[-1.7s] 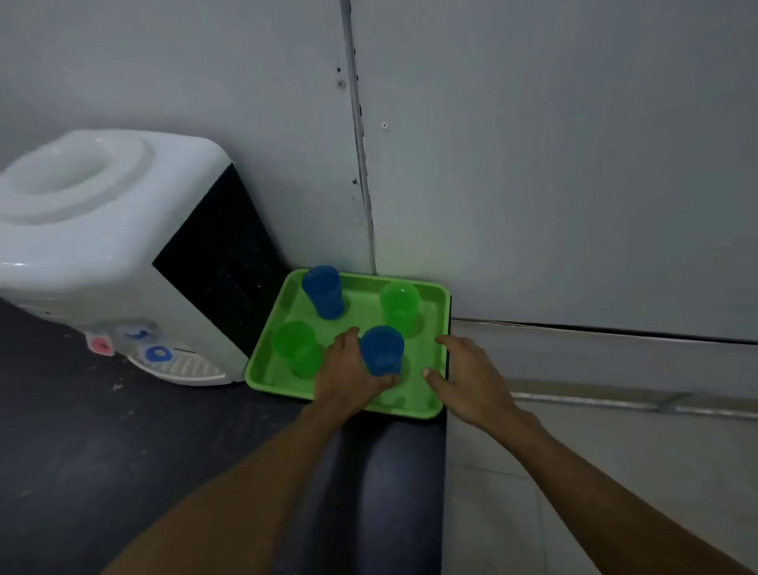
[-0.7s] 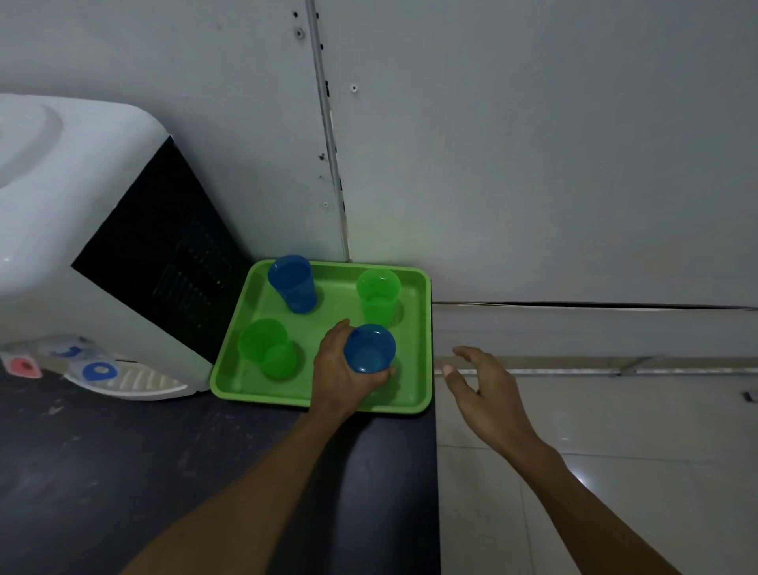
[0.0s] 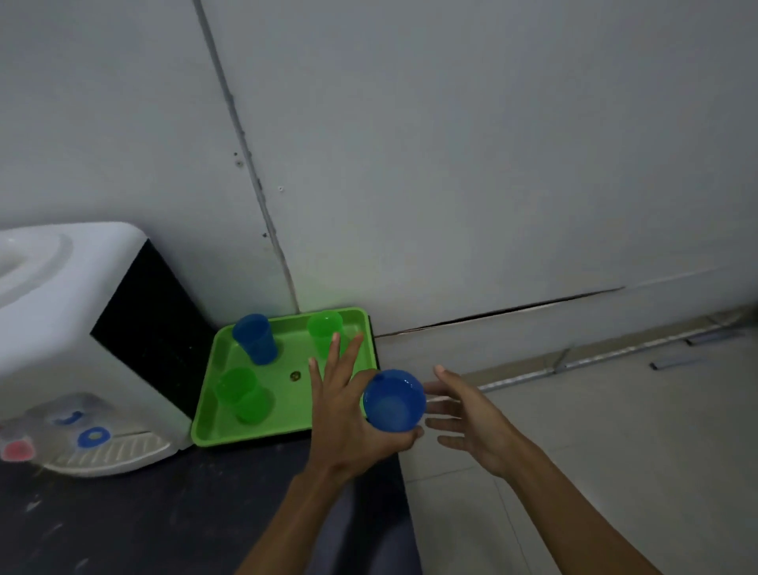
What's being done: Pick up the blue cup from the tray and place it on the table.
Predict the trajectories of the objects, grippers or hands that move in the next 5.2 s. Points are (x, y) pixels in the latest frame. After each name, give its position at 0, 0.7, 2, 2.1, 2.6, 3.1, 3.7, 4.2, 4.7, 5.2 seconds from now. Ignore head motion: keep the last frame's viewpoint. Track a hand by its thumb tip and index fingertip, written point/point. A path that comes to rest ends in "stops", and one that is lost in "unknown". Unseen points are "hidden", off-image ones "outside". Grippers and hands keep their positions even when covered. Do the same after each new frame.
blue plastic cup: (393, 401) outside hidden hidden hidden hidden hidden hidden hidden hidden
left hand: (419, 430)/(388, 381) outside unknown
right hand: (433, 369)/(418, 390) outside unknown

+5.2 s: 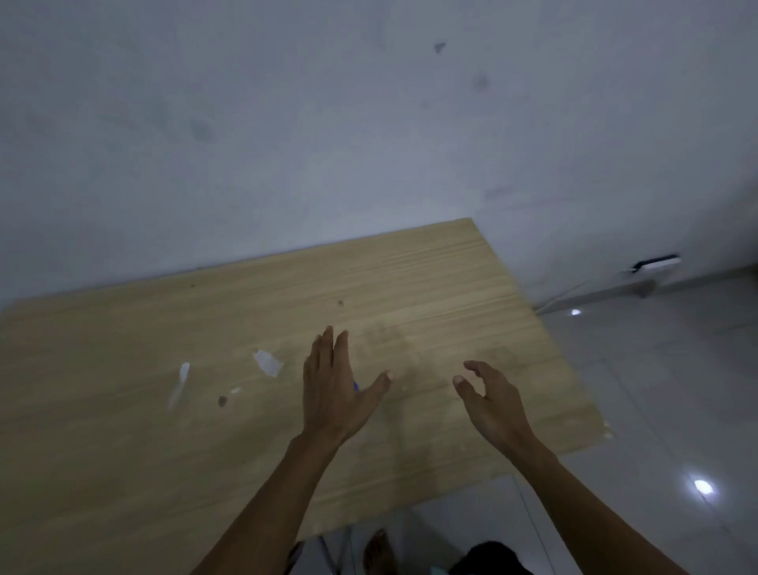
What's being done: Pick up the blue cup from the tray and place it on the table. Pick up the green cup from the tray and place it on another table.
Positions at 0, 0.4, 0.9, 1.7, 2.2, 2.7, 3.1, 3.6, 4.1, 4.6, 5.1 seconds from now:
left hand: (391, 371)/(343, 329) (580, 384)/(532, 332) outside outside outside unknown
right hand: (458, 377)/(463, 363) (651, 425)/(667, 402) outside unknown

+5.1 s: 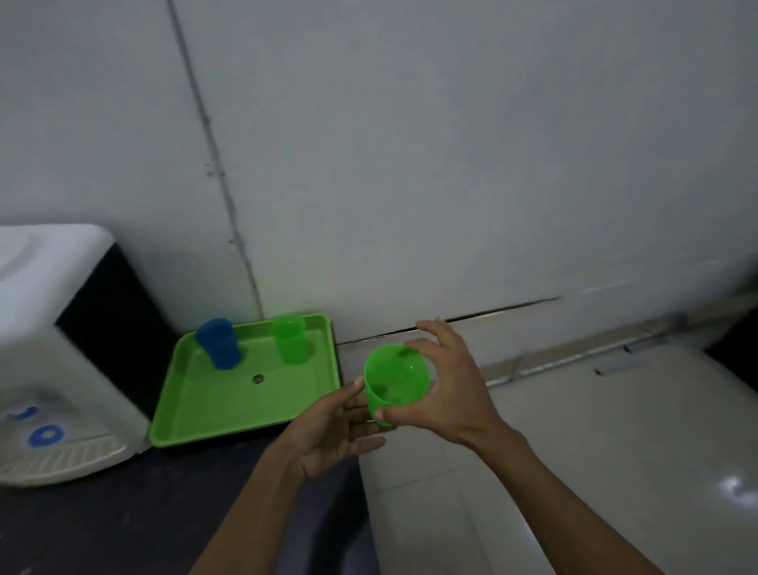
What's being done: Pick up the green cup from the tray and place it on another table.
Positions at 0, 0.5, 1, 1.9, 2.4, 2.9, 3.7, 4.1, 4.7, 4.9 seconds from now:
green plastic cup: (396, 381) (692, 472) outside outside outside outside outside outside outside outside
left hand: (372, 385)/(385, 404) (643, 456)/(651, 488) outside outside outside outside outside outside outside outside
right hand: (378, 417)/(394, 348) (686, 508)/(707, 434) outside outside outside outside outside outside outside outside

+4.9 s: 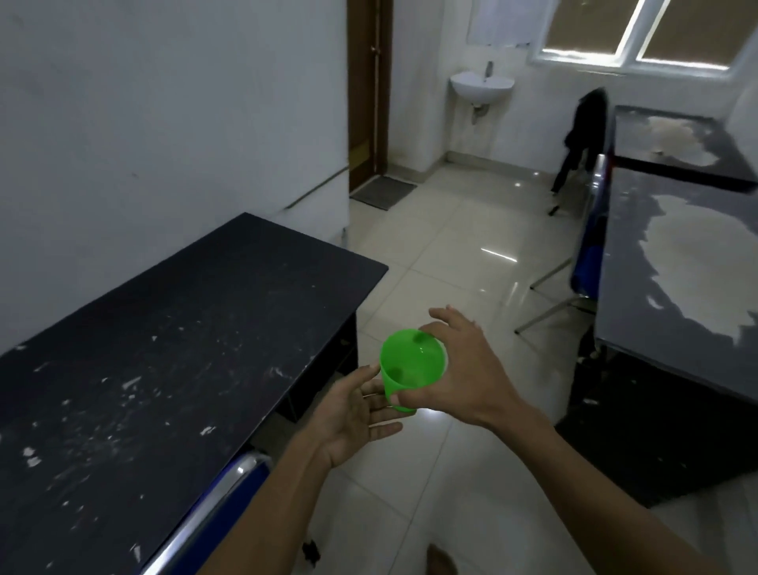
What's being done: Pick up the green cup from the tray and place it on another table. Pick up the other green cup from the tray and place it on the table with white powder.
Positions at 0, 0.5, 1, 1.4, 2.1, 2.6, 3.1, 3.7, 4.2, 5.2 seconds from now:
green plastic cup: (412, 366) (361, 284) (266, 274) (232, 305) (211, 314) (206, 317) (205, 317) (205, 317) (205, 317) hidden
left hand: (386, 369)/(402, 385) (338, 302)/(358, 316) (250, 295)/(274, 305) (219, 325)/(236, 330) (188, 351)/(187, 348) (182, 354)/(181, 353) (180, 360)/(178, 355) (109, 372)/(84, 386) outside unknown
right hand: (392, 402)/(412, 335) (362, 305)/(352, 268) (270, 295)/(255, 263) (240, 325)/(219, 296) (216, 329)/(202, 304) (208, 332)/(198, 309) (206, 332)/(199, 310) (157, 335)/(131, 297) outside unknown

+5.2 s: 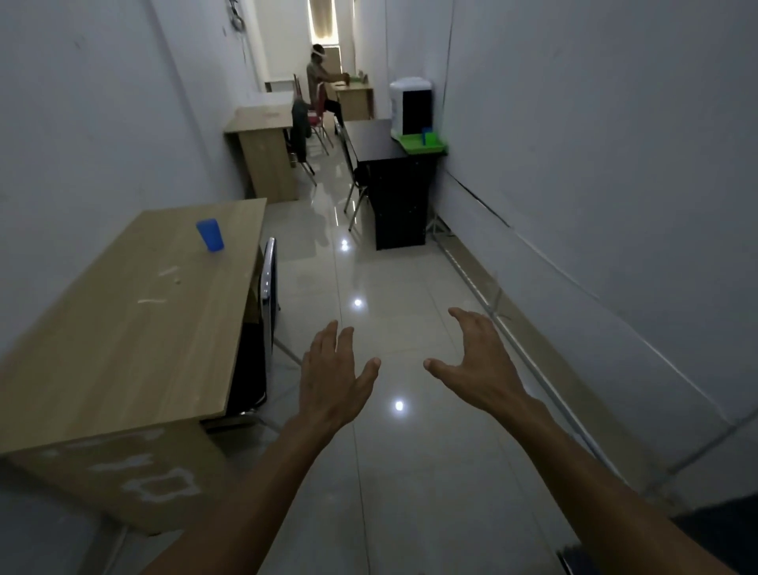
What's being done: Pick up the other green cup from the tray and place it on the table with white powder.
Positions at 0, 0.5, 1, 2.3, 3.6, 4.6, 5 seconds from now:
left hand: (375, 357)/(347, 325) (378, 228)/(358, 214) (375, 175)/(364, 167) (398, 120)/(393, 114) (431, 136)/(432, 131) (429, 129)/(434, 129) (430, 124)/(440, 122)
right hand: (425, 361)/(454, 306) (410, 230)/(425, 201) (398, 176)/(409, 159) (410, 125)/(420, 115) (431, 127)/(441, 127) (437, 127)/(440, 131) (445, 129)/(442, 135)

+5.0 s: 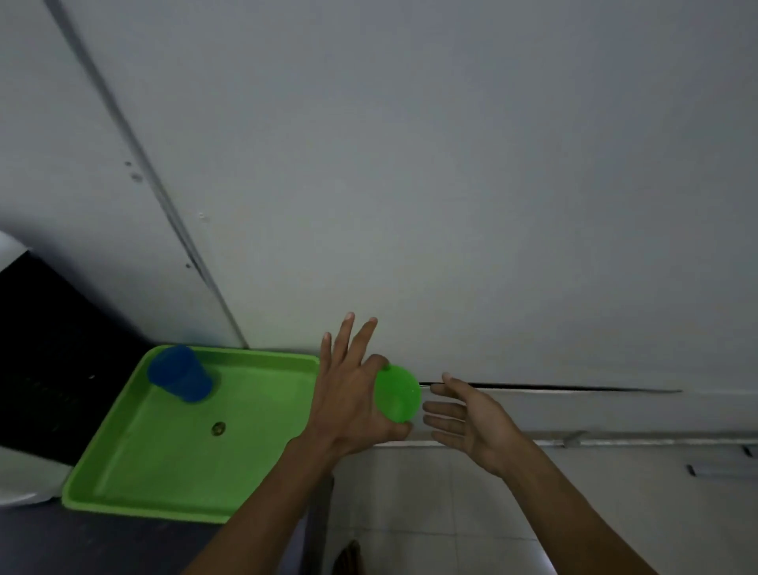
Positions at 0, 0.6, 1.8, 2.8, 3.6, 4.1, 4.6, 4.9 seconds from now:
green plastic cup: (396, 395) outside outside hidden hidden hidden hidden hidden
left hand: (407, 426)/(387, 371) outside unknown
right hand: (443, 377)/(429, 392) outside unknown

